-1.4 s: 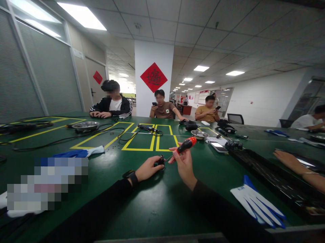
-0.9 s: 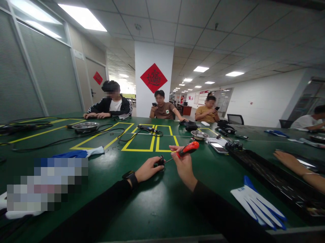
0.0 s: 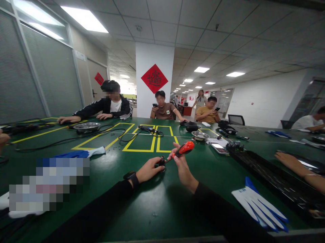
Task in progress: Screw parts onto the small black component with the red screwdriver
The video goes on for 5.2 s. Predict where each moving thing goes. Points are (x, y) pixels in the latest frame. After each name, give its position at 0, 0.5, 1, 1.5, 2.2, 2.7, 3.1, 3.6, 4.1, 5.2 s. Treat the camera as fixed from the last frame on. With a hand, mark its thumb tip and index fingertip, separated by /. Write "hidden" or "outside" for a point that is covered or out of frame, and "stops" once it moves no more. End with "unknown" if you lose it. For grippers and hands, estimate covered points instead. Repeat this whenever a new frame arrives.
red and black screwdriver: (182, 150) (185, 148) (186, 150) (184, 148) (182, 150) (184, 150) (184, 150) (185, 148) (184, 145) (189, 153)
left hand: (165, 167)/(166, 165) (165, 167)/(167, 164) (165, 167)/(167, 164) (165, 167)/(166, 165) (165, 169)/(165, 166) (164, 168)/(166, 165) (164, 167)/(166, 165) (164, 167)/(167, 163) (165, 167)/(166, 164) (149, 153)/(149, 153)
right hand: (176, 155)/(175, 147) (176, 155)/(174, 149) (176, 153)/(176, 151) (174, 153)/(173, 152) (175, 156)/(173, 152) (176, 156)/(174, 152) (175, 156)/(175, 151) (175, 154)/(178, 150) (179, 152)/(178, 148) (181, 152)/(184, 150)

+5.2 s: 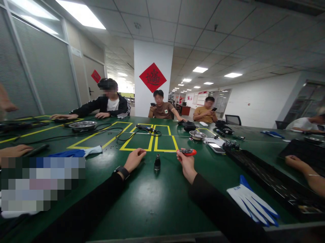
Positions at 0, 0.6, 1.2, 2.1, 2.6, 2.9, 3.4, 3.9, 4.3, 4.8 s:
red and black screwdriver: (186, 153) (173, 154) (175, 154) (179, 152) (167, 172) (168, 174) stops
tiny screw: hidden hidden hidden (151, 158) (151, 151) (157, 158) (160, 161) (162, 163) (160, 162) hidden
left hand: (146, 152)/(146, 152) (147, 159)/(145, 157) (148, 160)/(145, 158) (151, 157)/(151, 159) (149, 151)/(152, 153) (155, 159)/(156, 163) (158, 164)/(158, 167) (160, 161)/(157, 153) (161, 168)/(160, 163) (161, 169)/(159, 163)
right hand: (178, 151)/(181, 149) (172, 153)/(170, 152) (174, 153)/(173, 153) (179, 151)/(178, 149) (170, 167)/(162, 171) (172, 163)/(164, 167) (163, 164)/(160, 163) (164, 165)/(163, 165) (161, 165)/(161, 165) (161, 167)/(162, 166)

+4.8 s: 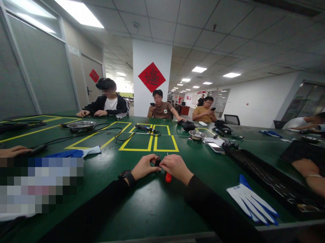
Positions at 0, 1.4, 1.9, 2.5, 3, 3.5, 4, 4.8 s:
red and black screwdriver: (168, 175) (164, 167) (183, 150) (179, 151) (179, 150) (182, 146) (182, 150) (180, 147)
left hand: (161, 169)/(159, 163) (160, 166)/(161, 155) (160, 167)/(162, 158) stops
right hand: (161, 167)/(161, 166) (170, 164)/(166, 162) (174, 155)/(173, 152) (170, 156)/(171, 152) (169, 156)/(171, 150) (175, 151)/(177, 145) (174, 153)/(175, 145) (172, 153)/(173, 146)

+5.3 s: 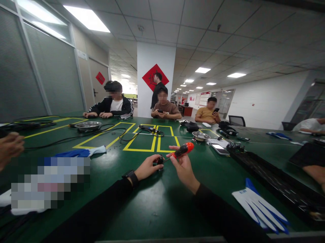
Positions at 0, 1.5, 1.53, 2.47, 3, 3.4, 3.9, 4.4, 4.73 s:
red and black screwdriver: (182, 151) (184, 154) (185, 154) (185, 153) (185, 154) (186, 153) (187, 154) (188, 152) (181, 146)

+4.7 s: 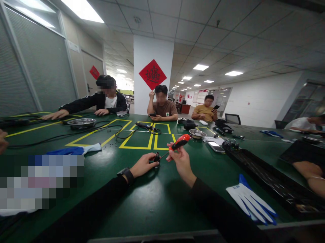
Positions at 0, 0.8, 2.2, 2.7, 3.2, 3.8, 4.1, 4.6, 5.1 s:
red and black screwdriver: (178, 144) (181, 151) (182, 148) (182, 149) (179, 149) (179, 148) (179, 148) (181, 149) (183, 151)
right hand: (171, 151)/(172, 144) (170, 153)/(172, 147) (171, 153)/(172, 150) (171, 153)/(174, 151) (170, 153)/(172, 149) (171, 153)/(172, 148) (170, 153)/(170, 148) (171, 154)/(172, 149) (170, 153)/(174, 151)

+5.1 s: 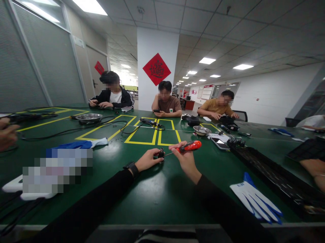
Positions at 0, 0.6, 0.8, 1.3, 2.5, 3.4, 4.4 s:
red and black screwdriver: (187, 148) (186, 153) (184, 147) (188, 140) (187, 143) (185, 144) (186, 145)
left hand: (164, 159)/(165, 155) (164, 156)/(164, 154) (163, 157)/(164, 154) (163, 158)/(164, 154) (165, 159)/(164, 157) (165, 160)/(166, 156) (164, 163)/(165, 146)
right hand: (174, 149)/(179, 147) (172, 151)/(176, 152) (175, 149)/(176, 142) (180, 144)/(178, 141) (177, 148)/(180, 144) (176, 149)/(177, 147) (181, 144)/(181, 147)

